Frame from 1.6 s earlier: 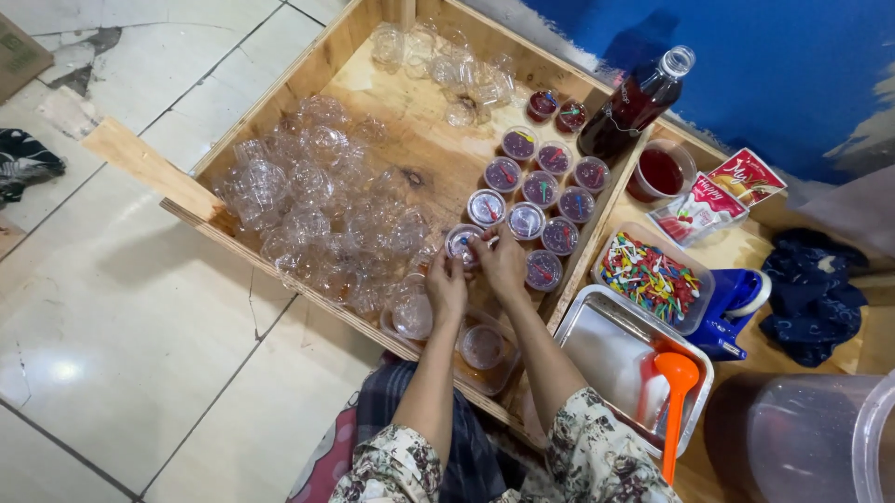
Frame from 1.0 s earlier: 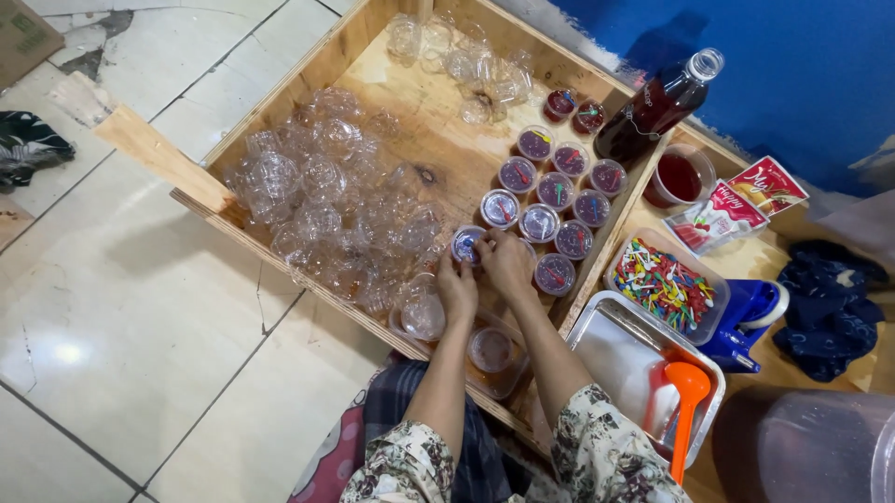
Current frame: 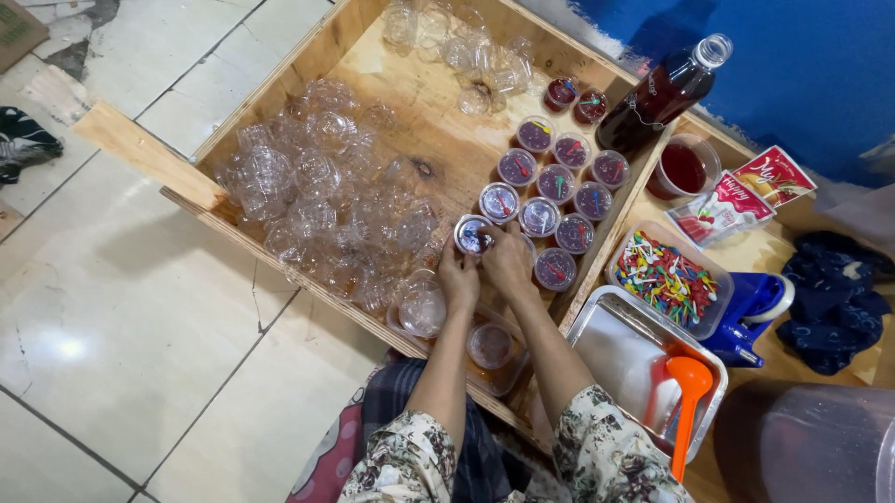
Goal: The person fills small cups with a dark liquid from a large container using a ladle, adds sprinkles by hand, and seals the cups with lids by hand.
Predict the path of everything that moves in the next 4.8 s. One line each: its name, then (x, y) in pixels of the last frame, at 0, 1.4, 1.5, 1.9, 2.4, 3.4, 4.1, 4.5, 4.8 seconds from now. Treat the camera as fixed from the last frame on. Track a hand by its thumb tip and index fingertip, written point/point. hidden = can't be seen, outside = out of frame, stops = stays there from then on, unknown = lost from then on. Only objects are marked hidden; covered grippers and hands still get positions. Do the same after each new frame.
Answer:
stack of clear plastic cups: hidden (548, 419) (548, 419) (546, 428) (552, 440) (578, 443) stops
small clear plastic cup: hidden hidden hidden hidden (568, 437) (729, 470) (739, 437) (733, 429) (742, 440)
orange plastic ladle: (688, 401) (688, 401) (688, 401) (688, 401) (688, 401) (688, 401) (698, 445) outside outside
left hand: (470, 257)/(454, 235) (516, 323)/(521, 308) (528, 347)/(535, 332) (557, 400)/(555, 404) (550, 389)/(557, 401) outside/(722, 436) (754, 475)/(731, 406) (748, 460)/(723, 394) (755, 474)/(734, 406)
right hand: (493, 246)/(476, 233) (562, 349)/(559, 328) (561, 383)/(560, 364) (524, 456)/(546, 420) (545, 468)/(581, 441) (725, 484)/(705, 467) outside/(719, 485) outside outside

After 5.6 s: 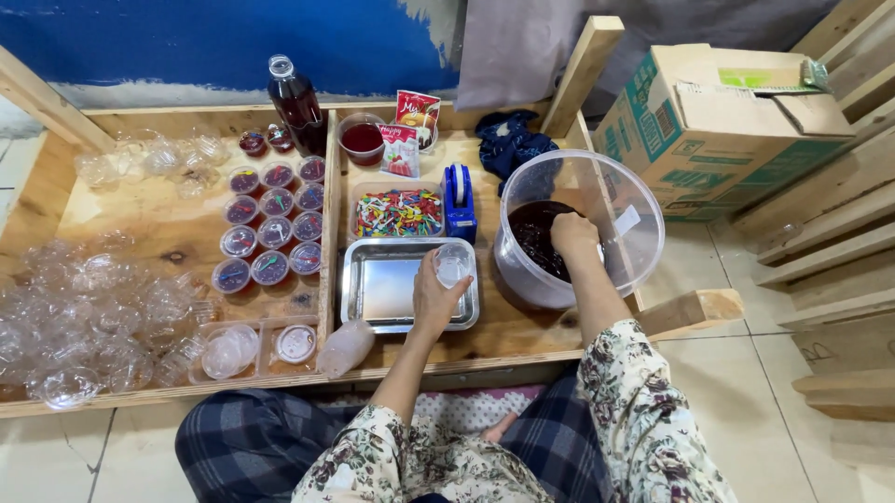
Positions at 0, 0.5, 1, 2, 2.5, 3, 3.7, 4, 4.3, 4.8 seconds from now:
small clear plastic cup: (454, 264) (458, 265) (461, 264) (466, 265) (463, 267) (467, 268) stops
orange plastic ladle: (550, 255) (538, 262) (567, 256) (537, 258) (545, 266) (553, 274) (538, 233) (541, 266) (536, 252) (565, 257)
left hand: (472, 278)/(437, 250) (479, 276)/(442, 250) (478, 276)/(442, 251) (486, 278)/(450, 250) (482, 280)/(446, 252) (486, 284)/(451, 253) stops
right hand: (568, 234)/(564, 234) (550, 253)/(549, 255) (575, 239)/(572, 243) (552, 249)/(546, 251) (564, 239)/(563, 240) (571, 264)/(566, 265) (545, 238)/(544, 234) (550, 264)/(544, 260) (551, 241)/(539, 243) (571, 242)/(571, 241)

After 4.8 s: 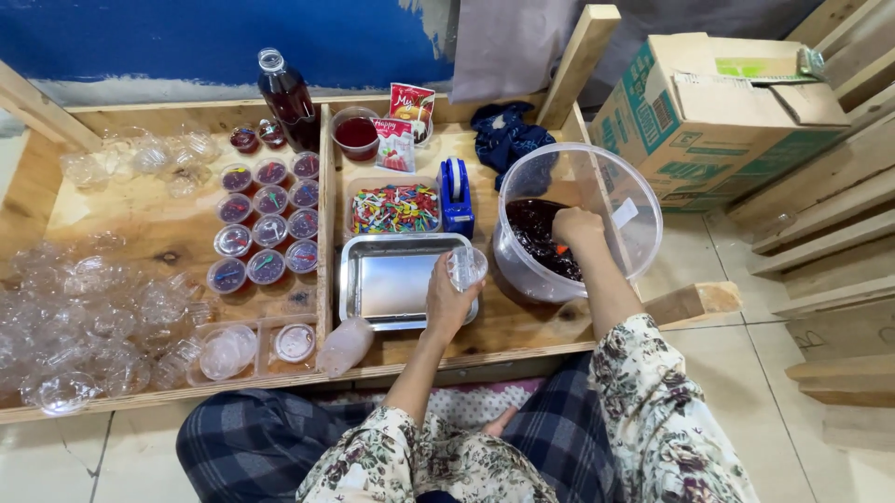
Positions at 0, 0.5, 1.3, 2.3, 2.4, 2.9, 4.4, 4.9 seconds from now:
orange plastic ladle: (561, 249) (526, 232) (530, 233) (568, 219) (566, 224) (593, 235) (500, 259) (577, 226)
right hand: (567, 234)/(567, 233) (550, 230)/(544, 228) (551, 224)/(546, 224) (580, 210)/(583, 212) (575, 211)/(581, 215) (655, 223)/(645, 230) (528, 292)/(524, 288) (637, 253)/(617, 253)

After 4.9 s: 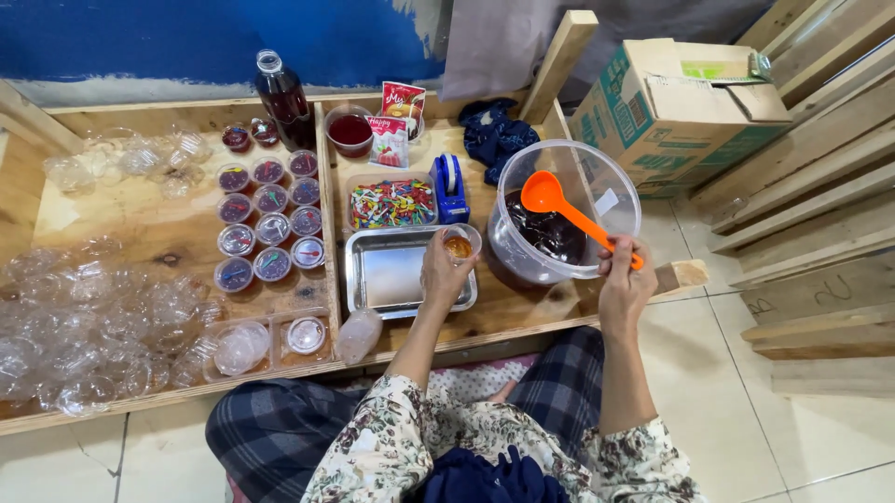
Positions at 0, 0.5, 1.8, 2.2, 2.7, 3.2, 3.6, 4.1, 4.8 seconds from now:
orange plastic ladle: (573, 215) (549, 233) (515, 248) (497, 257) (552, 235) (547, 243) (578, 236) (546, 243) (508, 250)
right hand: (628, 238)/(609, 239) (581, 224)/(571, 228) (567, 261)/(553, 261) (533, 295)/(524, 290) (582, 238)/(577, 237) (590, 233)/(580, 235) (658, 236)/(636, 237) (619, 246)/(600, 248) (553, 277)/(543, 274)

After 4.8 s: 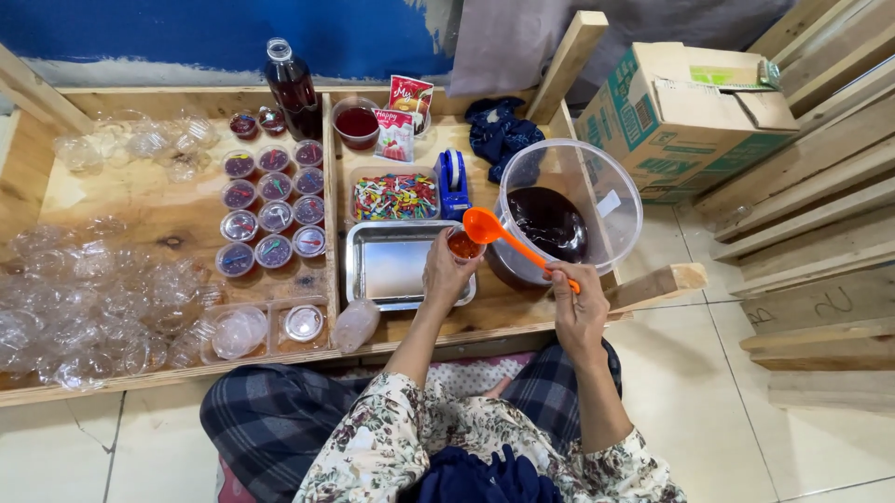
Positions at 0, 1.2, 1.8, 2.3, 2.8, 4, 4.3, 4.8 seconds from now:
small clear plastic cup: (464, 245) (463, 245) (469, 241) (444, 246) (430, 249) (417, 254) (413, 255) (408, 266)
orange plastic ladle: (513, 243) (551, 237) (562, 229) (489, 242) (468, 247) (458, 265) (454, 264) (442, 261)
left hand: (481, 259)/(451, 230) (481, 259)/(451, 230) (486, 254)/(456, 225) (464, 259)/(432, 232) (447, 259)/(415, 235) (437, 266)/(402, 241) (431, 265)/(396, 242) (425, 276)/(391, 254)
right hand: (557, 271)/(546, 268) (602, 229)/(590, 231) (646, 232)/(625, 232) (535, 266)/(524, 261) (499, 291)/(491, 286) (456, 319)/(459, 300) (453, 287)/(451, 282) (424, 266)/(426, 260)

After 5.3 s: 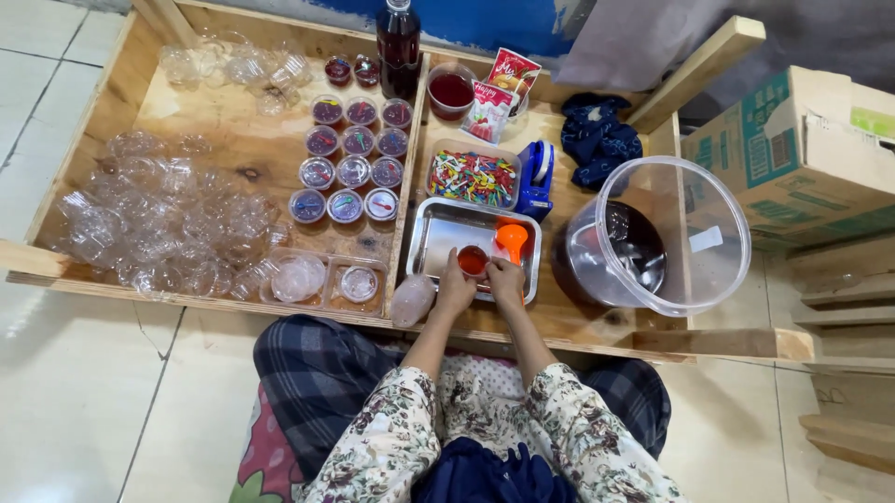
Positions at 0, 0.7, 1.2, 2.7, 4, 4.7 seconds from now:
clear round plastic lid: (358, 284) (358, 284) (358, 284) (359, 268) (464, 261) (461, 261)
left hand: (475, 280)/(455, 250) (460, 263)/(457, 239) (327, 264)/(328, 242) (334, 280)/(326, 259) (465, 282)/(455, 246) (448, 256)/(448, 244)
right hand: (488, 265)/(488, 260) (475, 251)/(481, 238) (354, 250)/(347, 246) (362, 249)/(361, 245) (482, 256)/(483, 253) (466, 275)/(468, 244)

